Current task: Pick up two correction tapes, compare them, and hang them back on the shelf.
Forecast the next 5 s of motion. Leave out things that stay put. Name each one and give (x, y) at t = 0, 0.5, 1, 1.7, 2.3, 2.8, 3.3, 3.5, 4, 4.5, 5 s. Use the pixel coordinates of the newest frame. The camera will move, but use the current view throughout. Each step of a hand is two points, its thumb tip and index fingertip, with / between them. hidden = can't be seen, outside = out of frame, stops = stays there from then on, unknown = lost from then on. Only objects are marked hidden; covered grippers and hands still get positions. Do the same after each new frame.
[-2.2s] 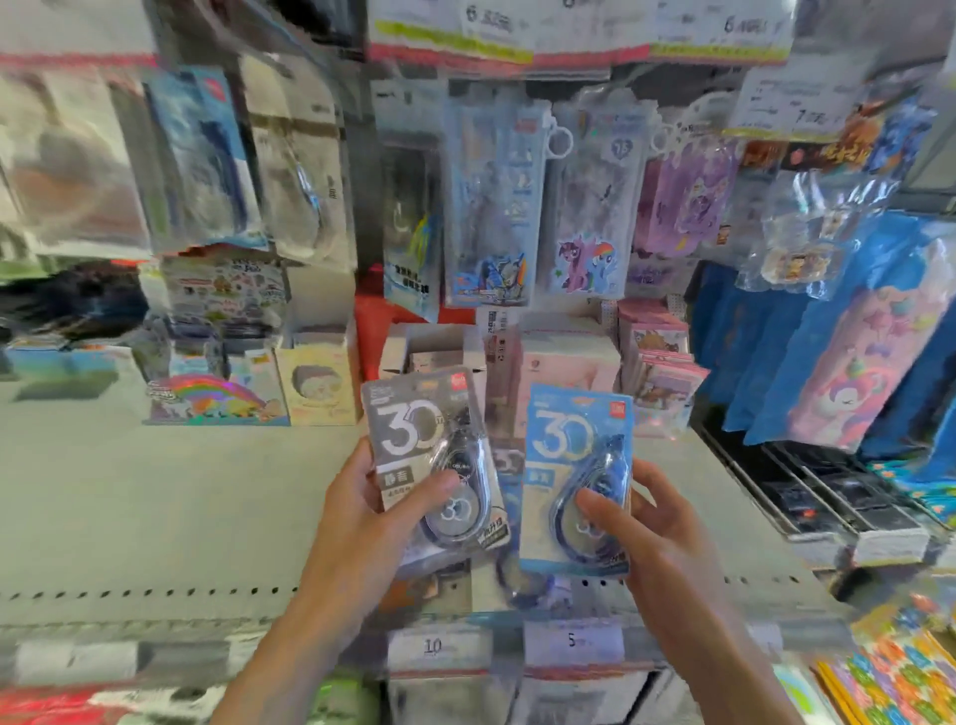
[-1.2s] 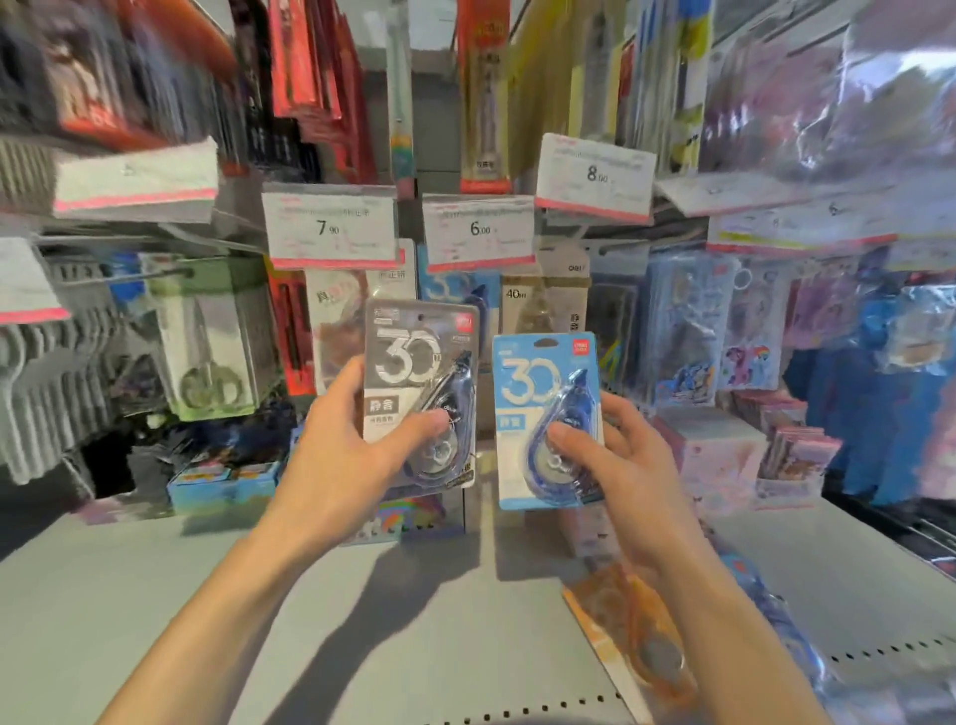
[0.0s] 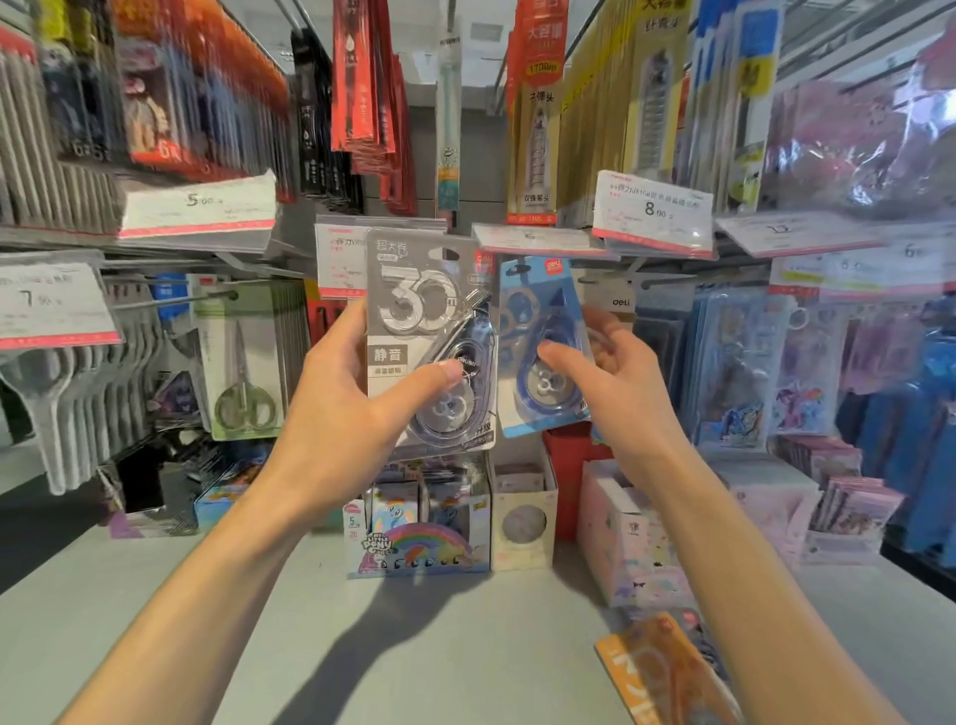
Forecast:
grey correction tape pack: (430, 344) (429, 359) (516, 399) (553, 351) (521, 351) (496, 352) stops
blue correction tape pack: (541, 347) (518, 357) (505, 362) (481, 371) hidden hidden hidden hidden hidden hidden hidden
orange correction tape pack: (665, 676) (665, 676) (665, 676) (665, 676) (665, 676) (665, 676) (665, 676) (665, 676) (682, 701) (700, 584) (700, 574)
blue correction tape pack: (833, 698) (833, 698) (833, 698) (833, 698) (833, 698) (833, 698) (833, 698) (833, 698) (833, 698) (833, 698) (805, 718)
left hand: (456, 367)/(433, 294) (452, 377)/(438, 311) (525, 420)/(513, 368) (499, 304)/(496, 265) (490, 318)/(489, 286) (476, 377)/(479, 348) (555, 535)/(561, 525) (620, 590)/(625, 583) (642, 608)/(631, 615) (726, 576)/(692, 552) (714, 569)/(690, 545)
right hand: (541, 345)/(563, 306) (517, 346)/(537, 327) (538, 438)/(544, 417) (576, 370)/(584, 351) (532, 346)/(546, 336) (549, 402)/(549, 397) (715, 536)/(700, 538) (743, 580)/(737, 582) (712, 605)/(709, 612) (728, 543)/(734, 547) (792, 608)/(797, 617)

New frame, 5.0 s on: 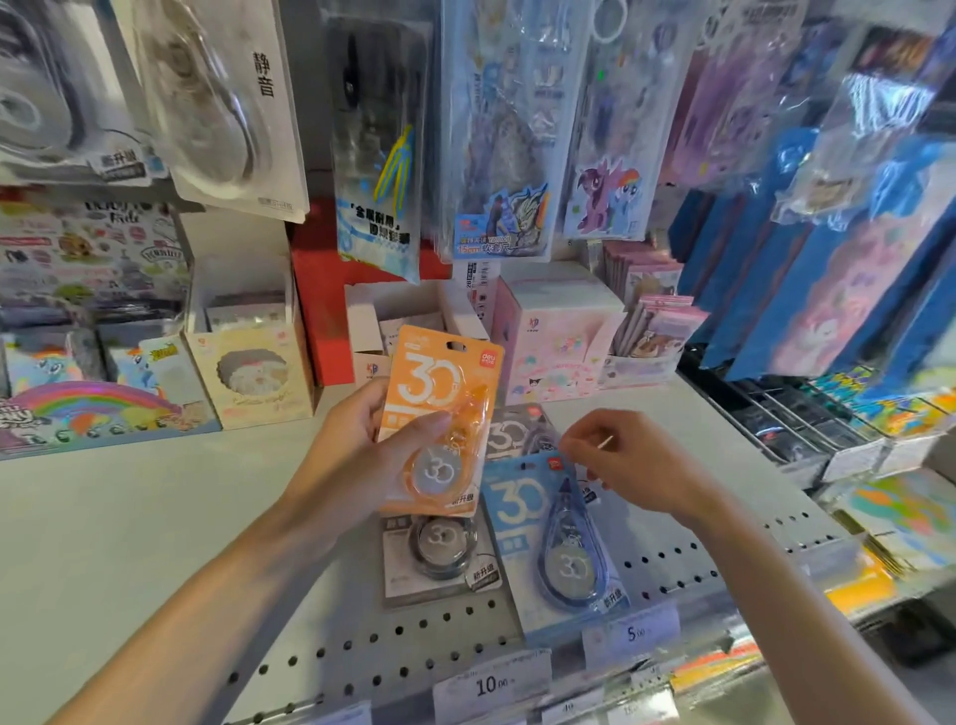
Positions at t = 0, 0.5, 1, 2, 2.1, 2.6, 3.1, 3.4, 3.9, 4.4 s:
orange correction tape pack: (436, 423) (433, 427) (399, 400) outside outside hidden hidden hidden hidden outside
blue correction tape pack: (550, 541) (555, 535) (503, 410) outside outside hidden hidden hidden outside outside
left hand: (448, 416)/(440, 387) (441, 420)/(433, 388) (425, 392)/(419, 370) outside outside unknown
right hand: (562, 440)/(565, 448) (566, 459)/(565, 456) (563, 345)/(558, 348) (99, 249)/(179, 175) (89, 188)/(173, 134) outside outside outside outside/(28, 25) outside

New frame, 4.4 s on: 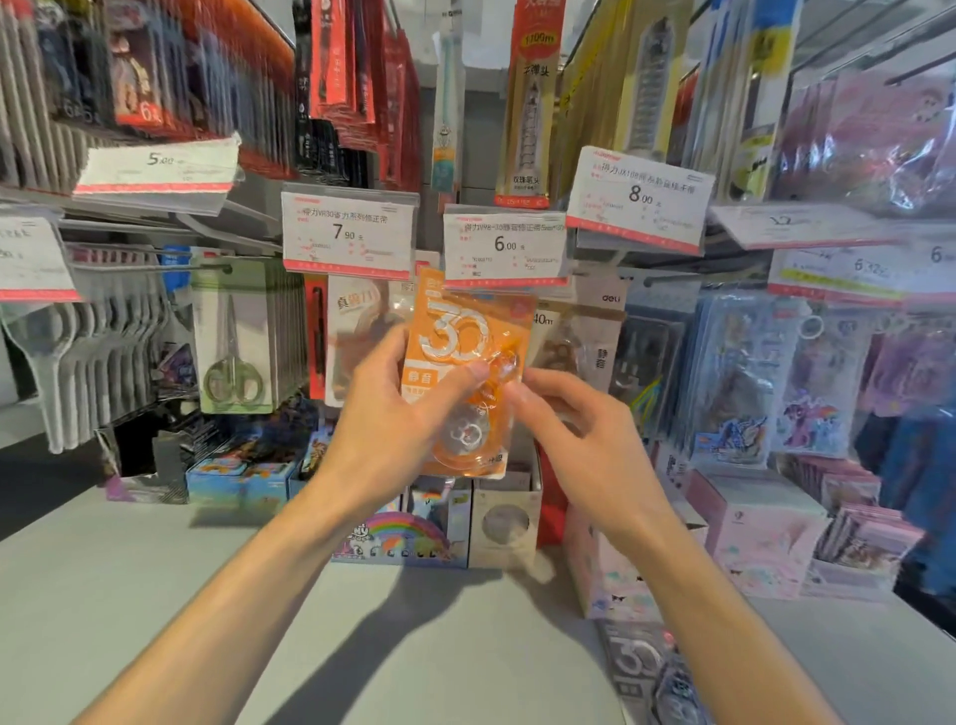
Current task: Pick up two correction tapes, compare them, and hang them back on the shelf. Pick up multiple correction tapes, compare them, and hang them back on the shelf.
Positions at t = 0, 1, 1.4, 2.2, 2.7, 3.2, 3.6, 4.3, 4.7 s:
orange correction tape pack: (466, 374) (508, 333) (499, 340) (482, 367) stops
blue correction tape pack: (482, 349) (450, 377) (450, 377) hidden hidden hidden hidden hidden hidden
grey correction tape pack: (651, 676) (651, 676) (651, 676) (651, 676) (651, 676) (684, 697) (693, 672) (658, 591) (651, 583)
grey correction tape pack: (755, 669) (755, 669) (755, 669) (755, 669) (755, 669) (755, 669) (755, 669) (749, 653) (743, 652)
left hand: (480, 363)/(464, 335) (438, 235)/(454, 250) (451, 263)/(454, 270) (477, 415)/(481, 408) (633, 608)/(629, 599) outside/(674, 677) outside/(687, 638) (683, 619)/(665, 580) (676, 608)/(654, 571)
right hand: (509, 390)/(504, 375) (523, 328)/(543, 309) (504, 331)/(516, 333) (611, 469)/(601, 467) (801, 645)/(788, 657) (766, 687)/(767, 697) (726, 665)/(724, 649) (768, 617)/(768, 611) (740, 658)/(757, 633)

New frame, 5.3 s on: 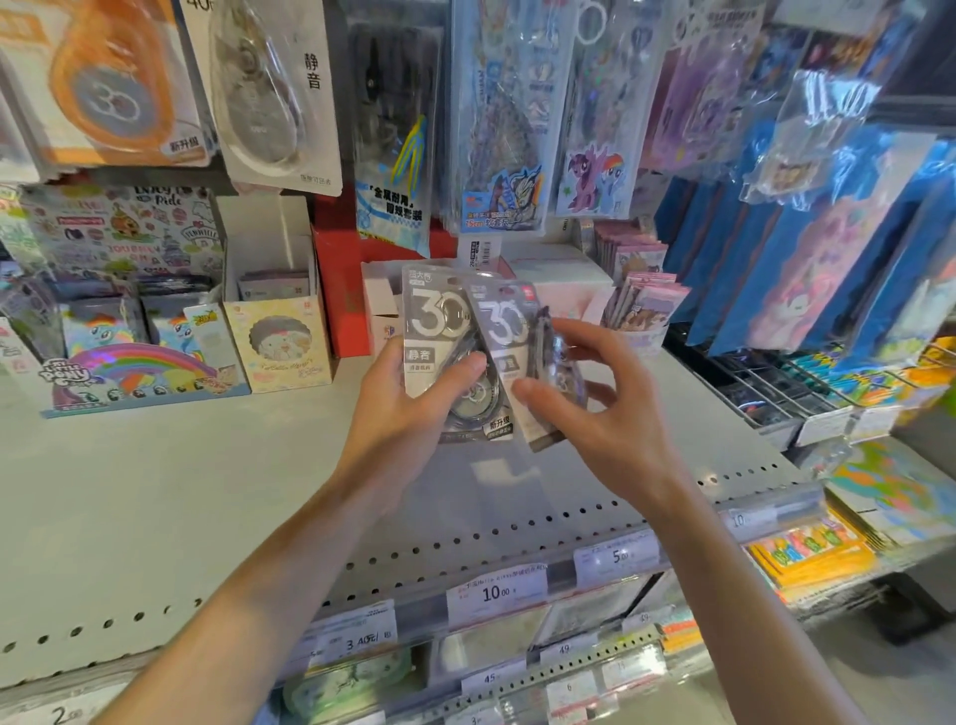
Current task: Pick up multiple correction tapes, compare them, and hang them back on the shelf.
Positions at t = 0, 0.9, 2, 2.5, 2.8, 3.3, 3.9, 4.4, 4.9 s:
grey correction tape pack: (448, 354) (11, 207) outside outside outside outside outside (84, 5) (57, 10)
grey correction tape pack: (526, 359) (173, 191) hidden hidden hidden hidden hidden hidden hidden
left hand: (482, 357)/(461, 328) (43, 230)/outside outside outside outside outside outside outside outside
right hand: (520, 381)/(550, 327) (293, 258)/(332, 210) (89, 9)/outside (92, 9)/(159, 1) (131, 33)/(145, 39) (99, 110)/(130, 93) (150, 17)/outside outside (111, 14)/(151, 24)

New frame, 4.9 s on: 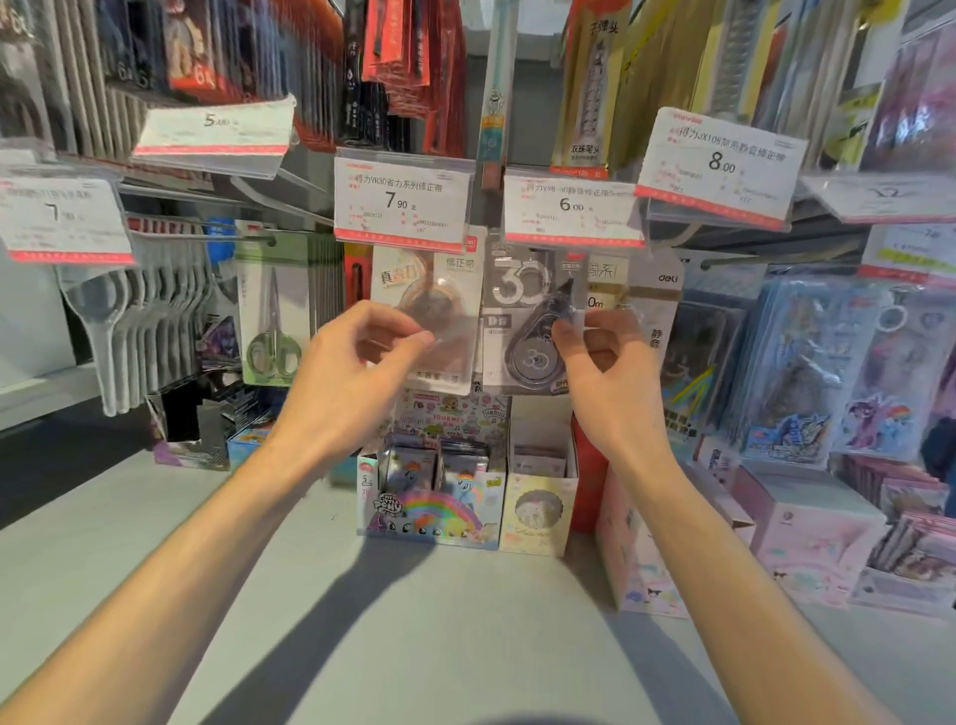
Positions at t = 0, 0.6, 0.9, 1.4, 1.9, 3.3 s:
beige 40m correction tape pack: (635, 299) (635, 299) (635, 299) (635, 299) (635, 299) (626, 333)
left hand: (425, 334)/(418, 333) (444, 324)/(392, 280) (439, 313)/(395, 275) (438, 314)/(385, 256) (424, 331)/(380, 268) (437, 325)/(392, 276)
right hand: (560, 319)/(573, 320) (521, 347)/(554, 323) (526, 340)/(557, 315) (504, 338)/(541, 308) (579, 344)/(597, 315) (642, 340)/(651, 324)

